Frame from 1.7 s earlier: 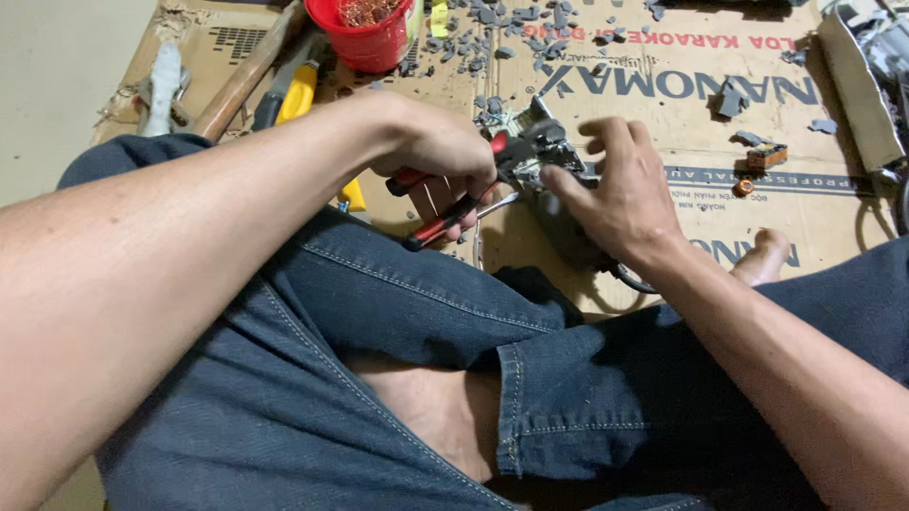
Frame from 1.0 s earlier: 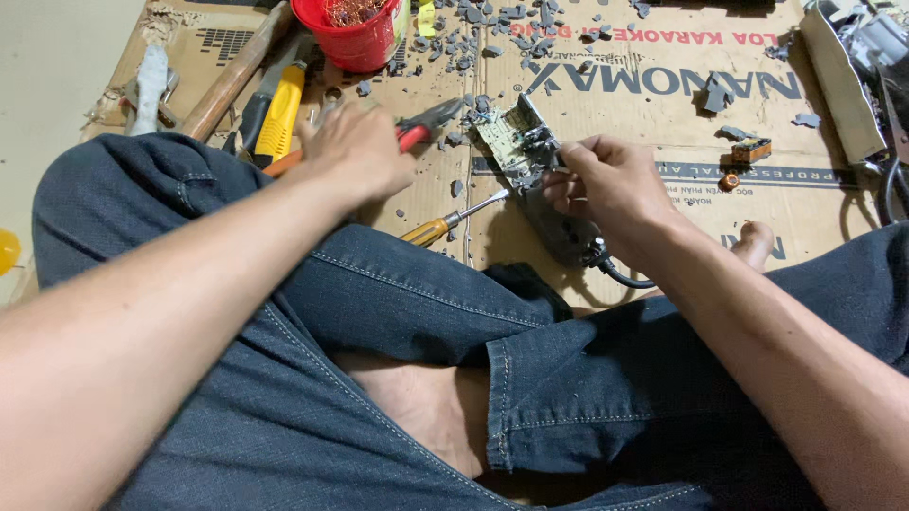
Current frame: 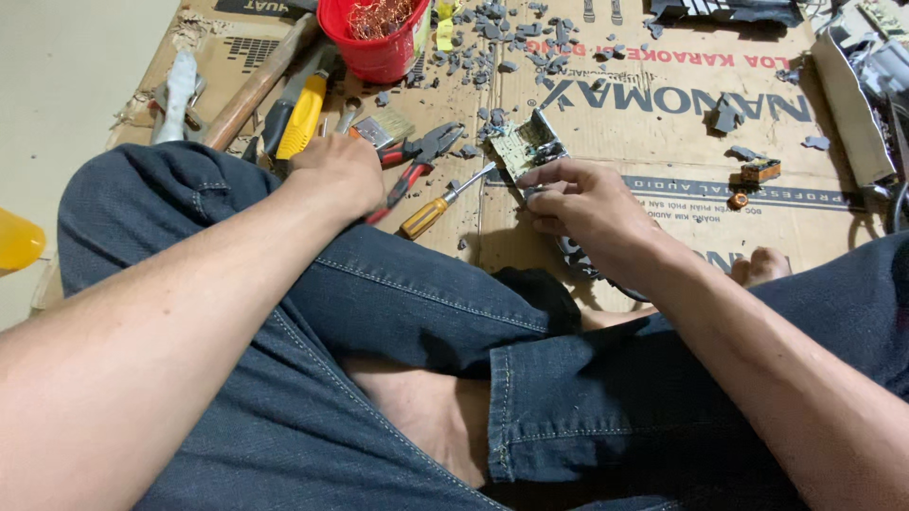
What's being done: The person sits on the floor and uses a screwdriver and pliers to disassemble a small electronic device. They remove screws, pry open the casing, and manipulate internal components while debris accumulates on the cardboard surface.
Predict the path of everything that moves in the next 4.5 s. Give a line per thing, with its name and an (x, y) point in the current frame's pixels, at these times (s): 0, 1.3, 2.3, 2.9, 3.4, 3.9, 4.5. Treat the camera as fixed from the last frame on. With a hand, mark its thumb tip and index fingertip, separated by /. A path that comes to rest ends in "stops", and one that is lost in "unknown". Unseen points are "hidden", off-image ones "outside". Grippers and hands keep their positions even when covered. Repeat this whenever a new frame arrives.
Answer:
yellow-handled knife: (345, 119) hidden (467, 91) (528, 181) (505, 204) (511, 211) (516, 220)
small dark electronic component: (528, 193) (539, 222) (544, 187) (541, 166) (538, 176) (545, 181) (545, 182)
left hand: (367, 187)/(356, 176) (380, 192)/(384, 168) (437, 121)/(443, 111) (530, 178)/(529, 170) (517, 173)/(532, 165) (530, 181)/(542, 168) (533, 187)/(542, 176)
right hand: (531, 199)/(525, 179) (541, 193)/(540, 206) (561, 182)/(549, 194) (548, 173)/(543, 176) (547, 182)/(544, 185) (550, 184)/(553, 188) (554, 183)/(554, 186)

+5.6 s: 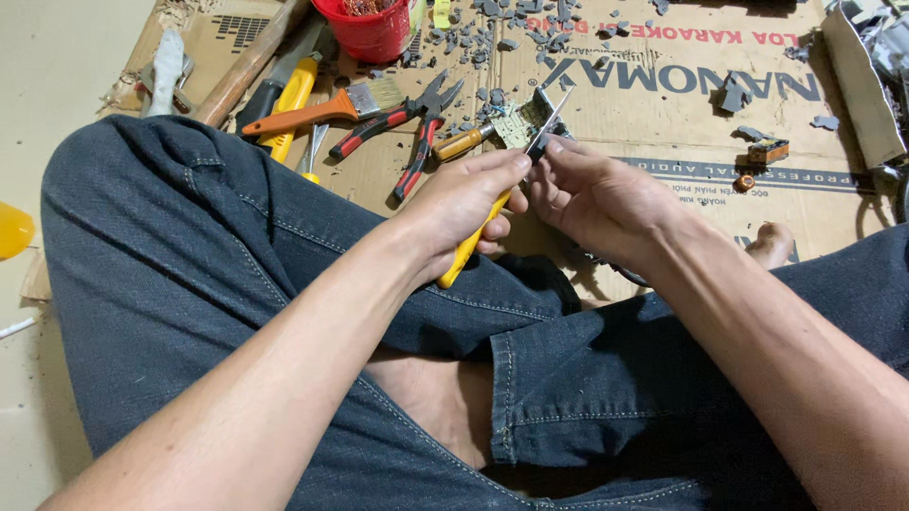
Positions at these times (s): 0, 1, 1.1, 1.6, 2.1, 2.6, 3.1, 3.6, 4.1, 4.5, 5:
amber-handled screwdriver: (470, 138) (470, 138) (470, 138) (470, 138) (470, 138) (470, 138) (470, 138) (493, 176) (511, 208) hidden hidden
yellow-handled knife: (503, 196) (477, 184) (472, 192) (490, 163) (495, 176) (479, 149) (358, 107) (345, 122) stops
broken black power adapter with exposed circuit board and cord: (540, 133) (540, 133) (540, 133) (540, 133) (557, 168) (562, 164) (545, 187) (551, 180) (539, 186) stops
small dark electronic component: (537, 148) (524, 178) (525, 177) (512, 183) hidden hidden hidden hidden hidden hidden hidden
left hand: (527, 159)/(536, 152) (509, 167)/(508, 184) (506, 190)/(485, 171) (507, 181)/(515, 178) outside (492, 230)/(488, 192) (391, 146)/(359, 104) (443, 166)/(426, 138) (498, 230)/(496, 231) (497, 215)/(515, 226) (503, 235)/(508, 241)
right hand: (548, 145)/(542, 142) (535, 173)/(528, 180) (534, 177)/(526, 183) (522, 181)/(513, 176) (557, 184)/(583, 168) (537, 223)/(596, 177) (586, 235)/(582, 165) (556, 219)/(584, 156) (557, 241)/(572, 170) (556, 240)/(585, 166) (554, 244)/(582, 175)

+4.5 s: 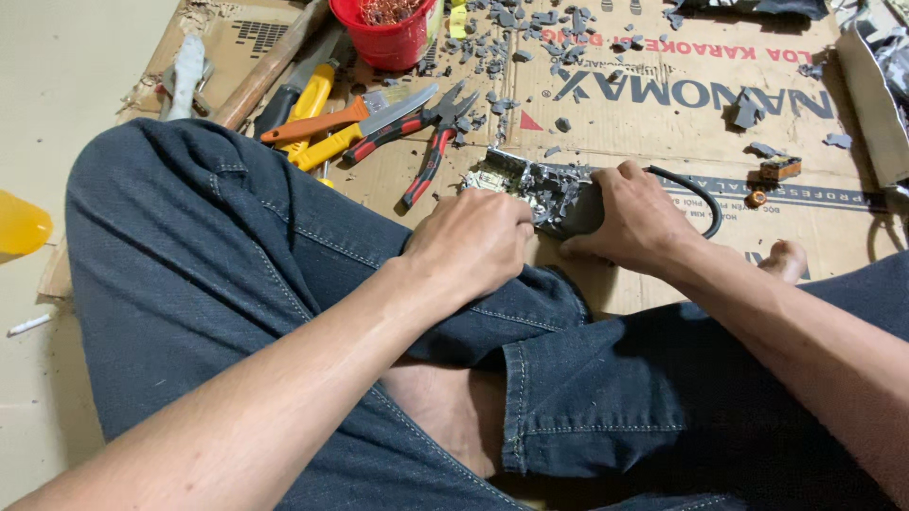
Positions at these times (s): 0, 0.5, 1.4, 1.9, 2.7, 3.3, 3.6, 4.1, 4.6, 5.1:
left hand: (511, 226)/(528, 237) (516, 246)/(519, 251) (526, 220)/(536, 223) (541, 238)/(541, 239) (583, 239)/(578, 229) (570, 221)/(557, 222) (582, 225)/(570, 229) (535, 224)/(553, 229) (538, 203)/(555, 210) (534, 200)/(547, 199)
right hand: (567, 251)/(597, 178) (565, 255)/(594, 186) (570, 245)/(604, 186) (567, 255)/(591, 191) (595, 222)/(608, 200) (603, 227)/(613, 204) (606, 220)/(616, 200) (557, 251)/(591, 186) (557, 253)/(592, 188) (593, 228)/(584, 186)

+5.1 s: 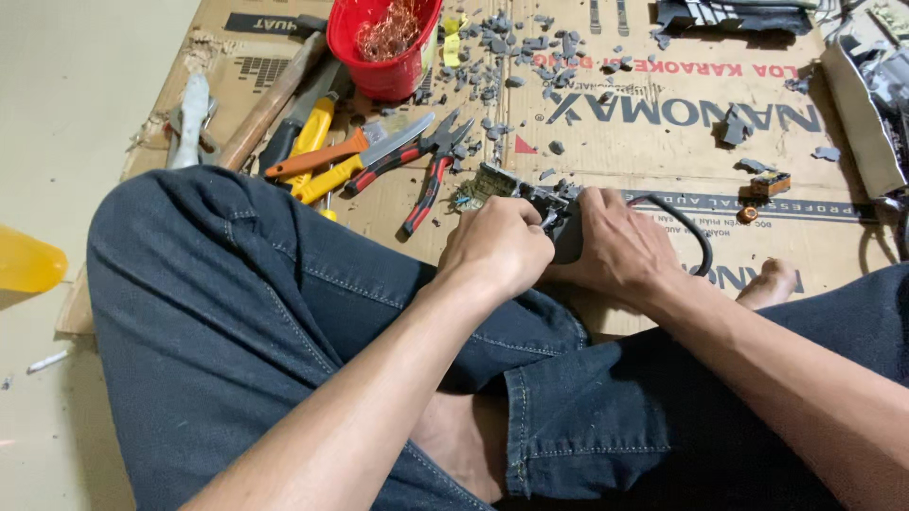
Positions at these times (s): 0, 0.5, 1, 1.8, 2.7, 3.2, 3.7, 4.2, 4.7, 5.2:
broken black power adapter with exposed circuit board and cord: (552, 216) (553, 214) (522, 188) (572, 221) (546, 221) (544, 220) (541, 211) (541, 213) (545, 223) (543, 220)
left hand: (529, 231)/(542, 227) (535, 224)/(546, 219) (575, 209)/(554, 227) (540, 224)/(545, 232) (507, 234)/(521, 233) (529, 251)/(512, 251) (525, 265)/(528, 267) (535, 268)/(534, 273) (519, 243)/(528, 251) (516, 244)/(528, 246)
right hand: (588, 252)/(579, 212) (581, 244)/(579, 216) (591, 242)/(583, 212) (560, 272)/(576, 211) (543, 273)/(575, 206) (544, 269)/(572, 207) (548, 272)/(571, 206) (552, 275)/(573, 208) (545, 275)/(573, 207) (543, 275)/(571, 206)

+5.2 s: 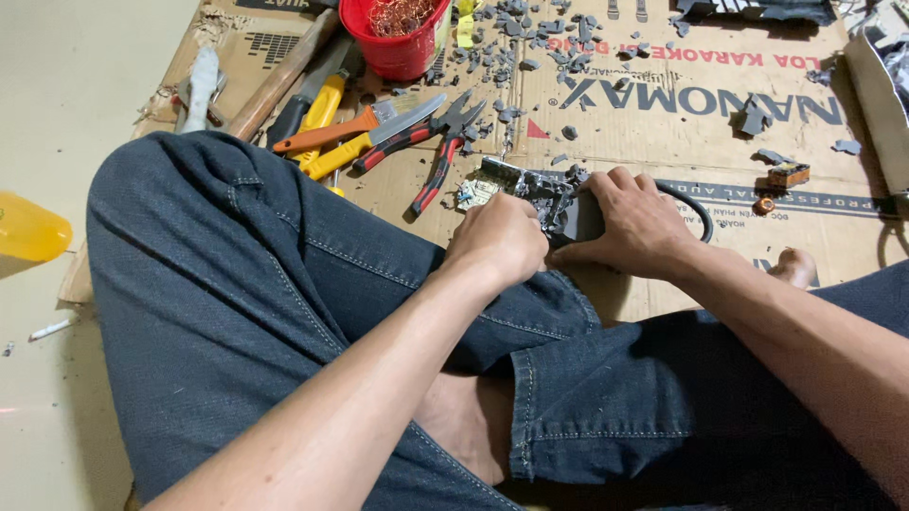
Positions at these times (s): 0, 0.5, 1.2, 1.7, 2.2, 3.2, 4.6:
left hand: (527, 224)/(538, 228) (532, 239)/(532, 241) (527, 238)/(527, 243) (515, 231)/(519, 240) (529, 234)/(534, 244) (526, 254)/(526, 252) (539, 253)/(545, 238)
right hand: (551, 261)/(583, 191) (554, 261)/(581, 194) (559, 258)/(583, 192) (551, 258)/(583, 193) (554, 260)/(584, 195) (556, 260)/(585, 195) (581, 253)/(595, 196)

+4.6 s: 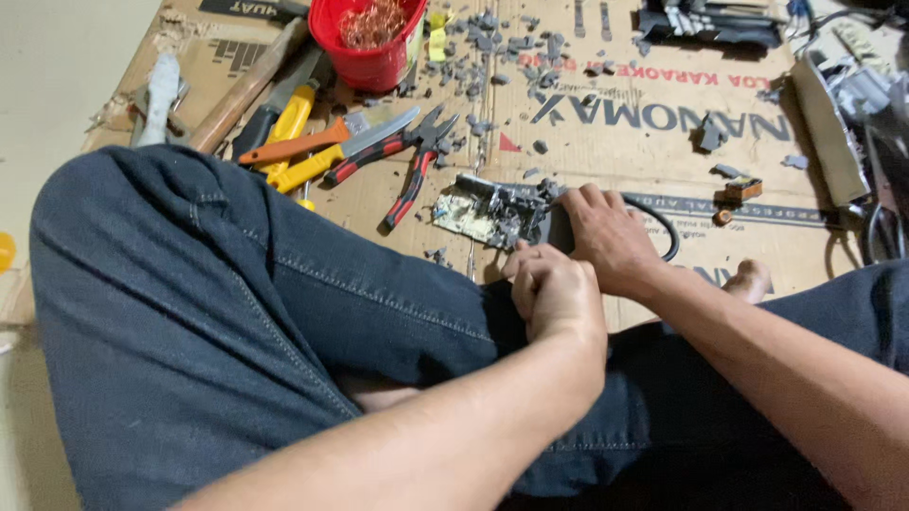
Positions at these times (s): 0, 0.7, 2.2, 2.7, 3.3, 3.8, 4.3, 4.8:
left hand: (511, 265)/(517, 251) (504, 246)/(519, 253) (497, 256)/(492, 255) (556, 265)/(562, 265) (562, 288)/(536, 269) (523, 236)/(503, 248) (550, 247)/(525, 243) (490, 241)/(480, 262)
right hand: (552, 264)/(565, 208) (529, 274)/(557, 207) (533, 280)/(546, 212) (557, 260)/(557, 215) (558, 257)/(562, 210) (538, 267)/(567, 210) (564, 254)/(576, 206) (528, 276)/(567, 213)

